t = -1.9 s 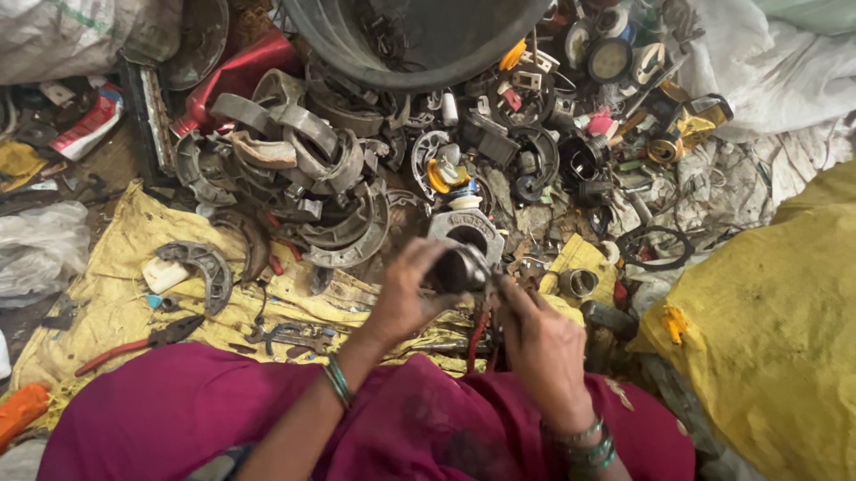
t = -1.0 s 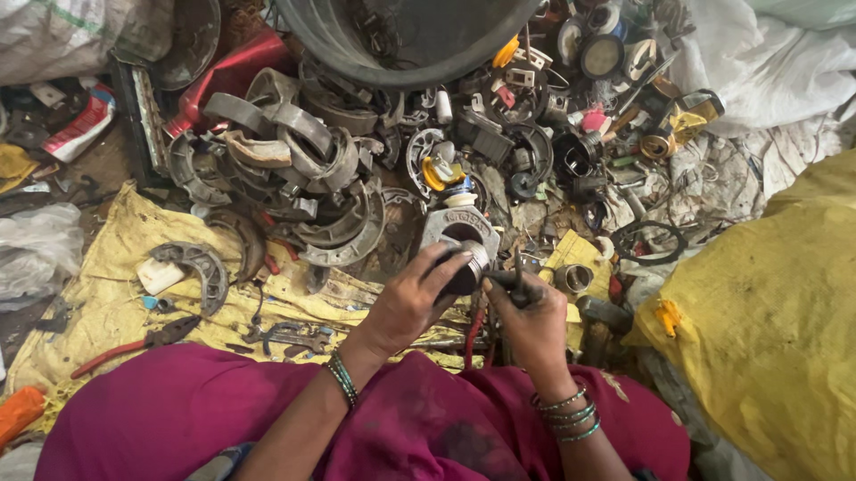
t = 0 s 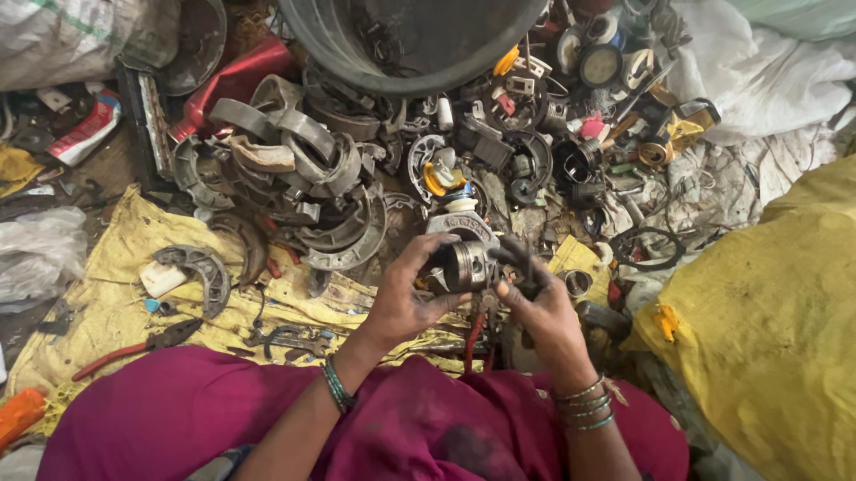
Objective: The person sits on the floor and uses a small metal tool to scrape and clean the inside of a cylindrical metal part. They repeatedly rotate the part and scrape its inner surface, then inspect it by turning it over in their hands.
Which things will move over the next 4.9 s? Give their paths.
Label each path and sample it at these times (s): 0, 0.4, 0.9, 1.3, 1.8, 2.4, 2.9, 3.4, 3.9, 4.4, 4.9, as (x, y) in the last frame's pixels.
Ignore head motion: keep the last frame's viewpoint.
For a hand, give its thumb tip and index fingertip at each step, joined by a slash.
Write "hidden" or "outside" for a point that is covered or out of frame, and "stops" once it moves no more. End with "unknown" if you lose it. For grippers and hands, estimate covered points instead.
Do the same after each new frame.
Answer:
grooved cylindrical metal piston: (463, 266) (470, 287) (469, 287) (475, 293) (470, 295) (469, 278) (433, 267) (431, 265) (435, 269) (438, 259) (435, 253)
small dark-handled screwdriver: (527, 274) (515, 285) (518, 287) (506, 316) (501, 316) (507, 291) (493, 287) (474, 303) (499, 284) (487, 289) (475, 294)
left hand: (470, 298)/(454, 238) (474, 323)/(467, 260) (469, 326)/(469, 260) (475, 329)/(473, 260) (470, 333)/(458, 260) (455, 294)/(466, 255) (412, 252)/(435, 249) (415, 256)/(429, 248) (428, 259)/(441, 247) (428, 261)/(434, 237) (436, 266)/(427, 233)
right hand: (495, 288)/(506, 245) (483, 314)/(485, 263) (480, 315)/(487, 263) (505, 283)/(492, 295) (496, 290)/(485, 297) (472, 307)/(489, 273) (492, 311)/(496, 273) (479, 323)/(476, 290) (502, 302)/(505, 274) (492, 309)/(494, 285) (484, 313)/(484, 286)

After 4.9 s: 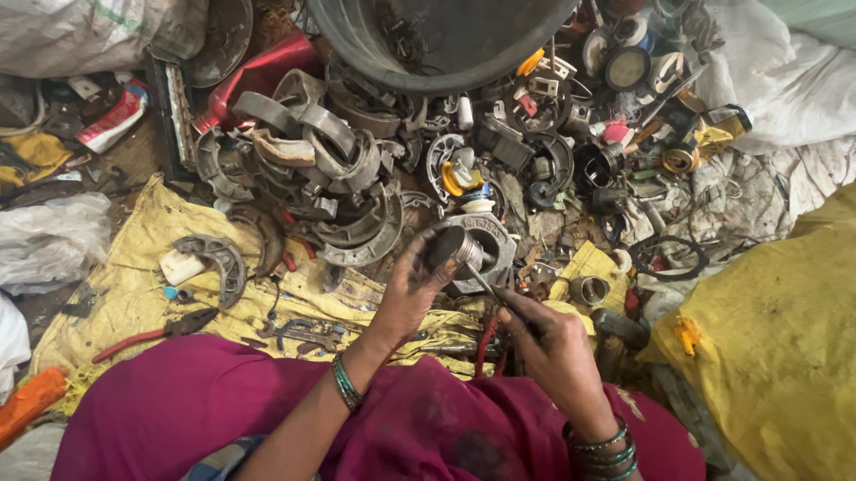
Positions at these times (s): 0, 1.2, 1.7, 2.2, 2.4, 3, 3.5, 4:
grooved cylindrical metal piston: (455, 251) (454, 253) (459, 258) (459, 254) (458, 254) (472, 265) (462, 253) (476, 266)
small dark-handled screwdriver: (494, 294) (490, 298) (505, 294) (505, 298) (503, 299) (519, 289) (500, 297) (543, 278)
left hand: (455, 264)/(447, 231) (459, 275)/(436, 235) (464, 282)/(446, 236) (462, 277)/(449, 231) (462, 276)/(448, 230) (474, 290)/(466, 235) (463, 275)/(455, 229) (471, 289)/(471, 239)
right hand: (503, 314)/(504, 286) (499, 317)/(499, 291) (514, 310)/(511, 287) (519, 316)/(515, 296) (514, 315)/(510, 294) (526, 299)/(526, 280) (517, 314)/(511, 293) (521, 299)/(529, 265)

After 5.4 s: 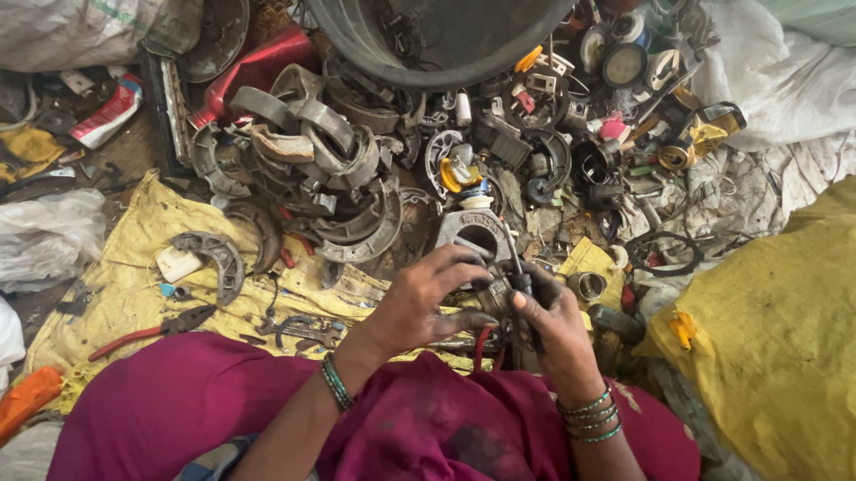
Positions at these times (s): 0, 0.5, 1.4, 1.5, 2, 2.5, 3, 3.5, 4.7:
grooved cylindrical metal piston: (492, 294) (498, 284) (468, 259) (461, 252) (453, 248) (451, 246) (443, 237) (440, 221) (445, 232)
small dark-handled screwdriver: (520, 278) (525, 299) (525, 269) (525, 270) (496, 283) (495, 283) (486, 287) (497, 269) (486, 280)
left hand: (489, 323)/(487, 275) (476, 297)/(486, 266) (479, 293)/(467, 231) (475, 282)/(450, 224) (468, 278)/(446, 217) (465, 278)/(447, 219) (459, 269)/(439, 209) (449, 251)/(432, 200) (452, 262)/(433, 214)
right hand: (515, 297)/(511, 268) (529, 281)/(517, 280) (520, 284)/(524, 248) (520, 287)/(528, 247) (502, 300)/(497, 266) (505, 306)/(494, 270) (499, 313)/(488, 276) (506, 296)/(503, 263) (494, 307)/(485, 273)

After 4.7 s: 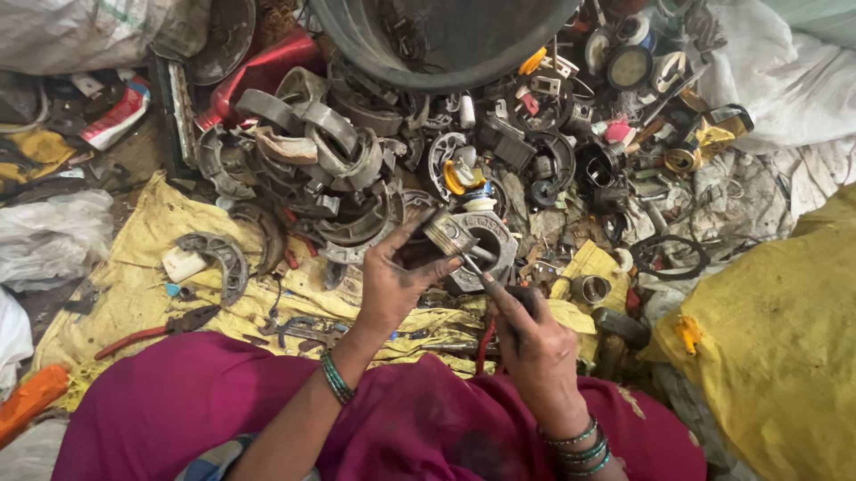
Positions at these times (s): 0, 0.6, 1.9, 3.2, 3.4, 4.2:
grooved cylindrical metal piston: (448, 235) (459, 240) (486, 274) (482, 283) (479, 273) (422, 215)
small dark-handled screwdriver: (488, 283) (525, 274) (522, 286) (554, 275) (553, 273) (522, 283)
left hand: (454, 265)/(436, 217) (460, 266)/(450, 218) (491, 307)/(472, 257) (483, 319)/(484, 251) (457, 304)/(477, 252) (425, 221)/(422, 205)
right hand: (496, 311)/(488, 277) (513, 287)/(517, 257) (504, 302)/(504, 280) (531, 282)/(531, 276) (531, 284)/(530, 279) (509, 309)/(509, 296)

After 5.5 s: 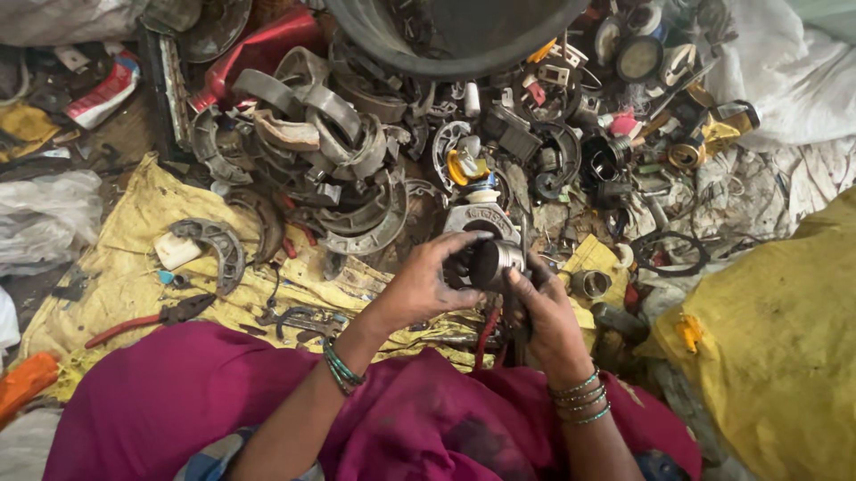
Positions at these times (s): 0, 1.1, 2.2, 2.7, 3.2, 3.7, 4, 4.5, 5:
grooved cylindrical metal piston: (496, 265) (533, 253) (523, 261) (502, 271) (492, 279) (496, 279) (491, 286) (483, 297) (520, 261)
small dark-handled screwdriver: (524, 274) (534, 307) (541, 286) (535, 290) (524, 306) (516, 320) (516, 318) (501, 290) (530, 313)
left hand: (483, 298)/(487, 238) (484, 303)/(504, 289) (520, 303)/(548, 234) (504, 303)/(497, 243) (506, 301)/(498, 259) (490, 309)/(504, 253) (487, 312)/(493, 259) (486, 288)/(475, 258) (477, 258)/(483, 240)
right hand: (514, 273)/(510, 249) (566, 247)/(528, 257) (545, 252)/(521, 271) (541, 274)/(513, 271) (522, 282)/(511, 282) (523, 264)/(501, 279) (515, 262)/(493, 283) (503, 277)/(491, 291) (553, 250)/(511, 266)

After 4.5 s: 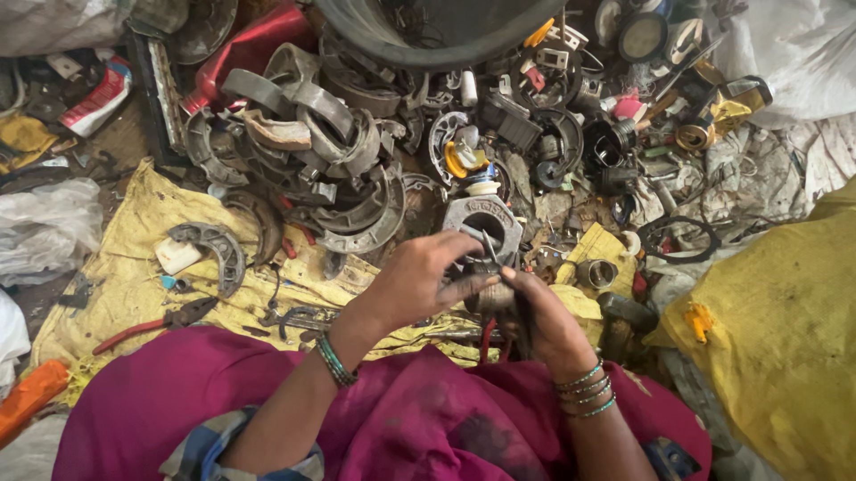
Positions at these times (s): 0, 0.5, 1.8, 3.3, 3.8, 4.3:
grooved cylindrical metal piston: (490, 290) (528, 253) (627, 231) (520, 267) (509, 260) (491, 247)
small dark-handled screwdriver: (508, 283) (538, 306) (612, 281) (557, 270) (565, 272) (561, 265)
left hand: (491, 281)/(480, 251) (482, 250)/(488, 232) (454, 237)/(448, 214) (514, 303)/(507, 234) (486, 262)/(499, 239) (463, 236)/(481, 220)
right hand: (511, 270)/(498, 284) (562, 242)/(518, 258) (664, 232)/(619, 229) (528, 303)/(527, 244) (524, 297)/(534, 234) (534, 276)/(534, 230)

